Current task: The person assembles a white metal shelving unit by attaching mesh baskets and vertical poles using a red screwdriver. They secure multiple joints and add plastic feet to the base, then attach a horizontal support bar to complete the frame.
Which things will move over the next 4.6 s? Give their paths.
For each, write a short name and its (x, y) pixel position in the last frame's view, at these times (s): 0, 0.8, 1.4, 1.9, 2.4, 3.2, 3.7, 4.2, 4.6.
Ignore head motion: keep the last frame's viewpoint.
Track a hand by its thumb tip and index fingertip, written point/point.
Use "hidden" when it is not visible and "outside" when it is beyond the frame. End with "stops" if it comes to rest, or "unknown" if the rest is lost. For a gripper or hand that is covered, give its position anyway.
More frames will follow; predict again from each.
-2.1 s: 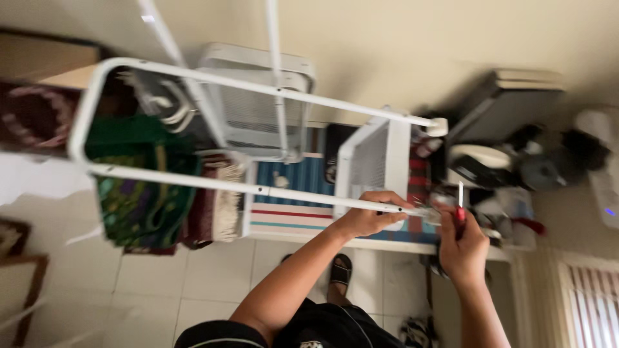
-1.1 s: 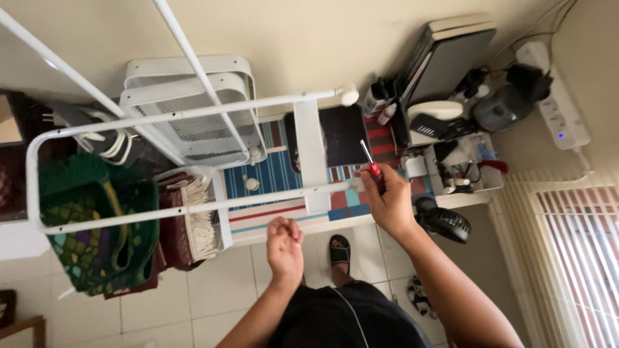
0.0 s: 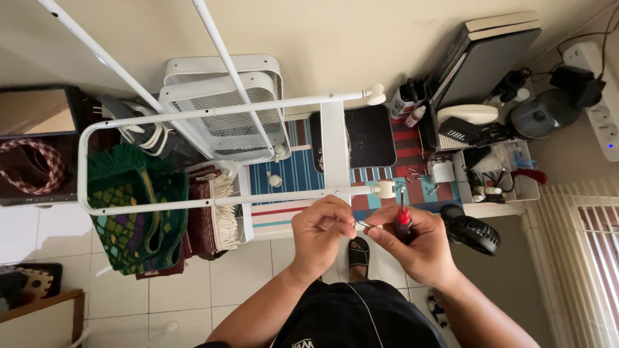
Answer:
red screwdriver: (403, 216) (354, 261) (287, 291) (297, 240) (306, 254) (423, 207) (439, 166) (378, 95) (369, 95)
small metal screw: (362, 224) (324, 233) (285, 259) (271, 267) (275, 277) hidden hidden hidden hidden
left hand: (355, 228)/(349, 220) (313, 234)/(323, 232) (281, 253)/(282, 251) (266, 266)/(270, 259) (268, 282)/(270, 260) (299, 241)/(301, 237) (244, 238)/(242, 240) (332, 140)/(340, 130) (355, 107)/(363, 112)
right hand: (373, 233)/(372, 225) (332, 239)/(335, 233) (290, 269)/(288, 260) (281, 263)/(278, 271) (286, 274)/(282, 281) (412, 210)/(411, 213) (440, 160)/(432, 176) (383, 105)/(390, 91) (370, 103)/(379, 94)

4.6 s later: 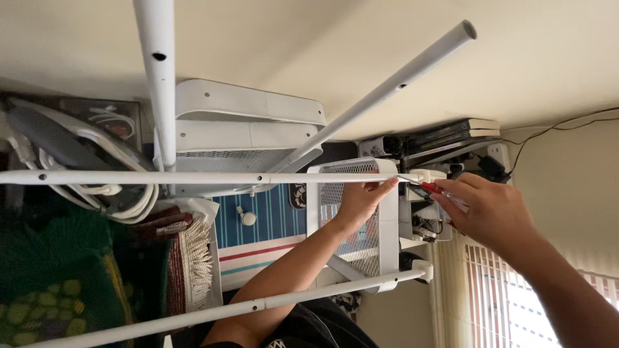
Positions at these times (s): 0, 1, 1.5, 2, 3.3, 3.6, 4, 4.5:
red screwdriver: (429, 187) (414, 174) (418, 177) (412, 179) (415, 177) (416, 172) (415, 174) (411, 173)
right hand: (435, 198)/(439, 189) (423, 183)/(439, 185) (419, 183)/(438, 198) (422, 189)/(434, 196) (427, 182)/(434, 181) (424, 173)/(429, 167) (418, 179)/(427, 172) (416, 177)/(420, 170)

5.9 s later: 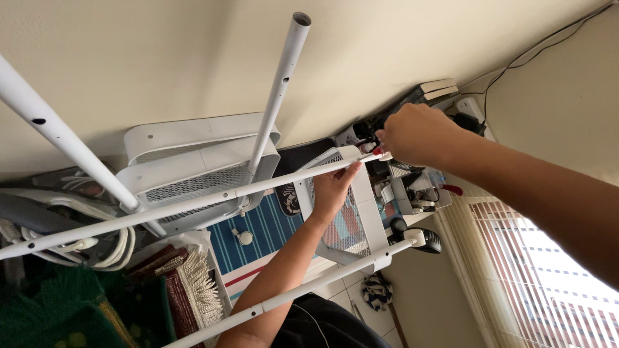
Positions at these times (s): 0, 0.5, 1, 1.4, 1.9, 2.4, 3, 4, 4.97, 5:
red screwdriver: (376, 152) (373, 151) (371, 156) (368, 156) (353, 170) (351, 174) (350, 178) (380, 153) (381, 213) (382, 214)
small metal screw: hidden hidden hidden hidden hidden (352, 160) (347, 163) (357, 164) (330, 214) (330, 214)
left hand: (359, 165)/(357, 159) (344, 173)/(351, 169) (341, 163)/(349, 157) (344, 163)/(356, 161) (343, 164)/(353, 161) (342, 164)/(351, 161) (341, 158)/(352, 159) (317, 315)/(317, 321) (322, 218)/(326, 209) (323, 219)/(326, 210)
right hand: (380, 149)/(393, 144) (376, 143)/(393, 141) (379, 160)/(399, 156) (374, 165)/(378, 153) (360, 172)/(357, 163) (360, 174)/(359, 161) (361, 177)/(354, 162) (362, 169)/(368, 167) (334, 222)/(338, 217) (334, 223)/(338, 218)

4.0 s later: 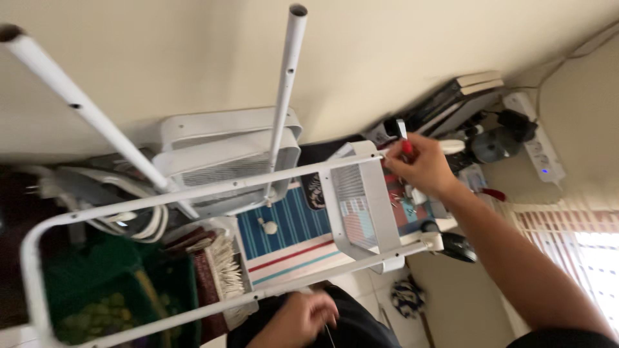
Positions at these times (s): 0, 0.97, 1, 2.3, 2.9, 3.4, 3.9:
red screwdriver: (407, 146) (398, 205) (399, 207) (392, 219) (388, 201) (388, 203) (478, 201)
small metal screw: (382, 158) (345, 205) (345, 205) (341, 220) (346, 231) (348, 227) hidden
left hand: (334, 306)/(333, 312) (335, 207)/(341, 199) (336, 209)/(341, 200) (339, 223)/(344, 211) (346, 240)/(356, 224) (343, 234)/(350, 212) (342, 249)/(339, 219)
right hand: (388, 162)/(393, 160) (349, 213)/(353, 208) (349, 214)/(353, 209) (351, 225)/(350, 222) (361, 224)/(357, 233) (363, 227)/(357, 231) (431, 211)/(430, 213)

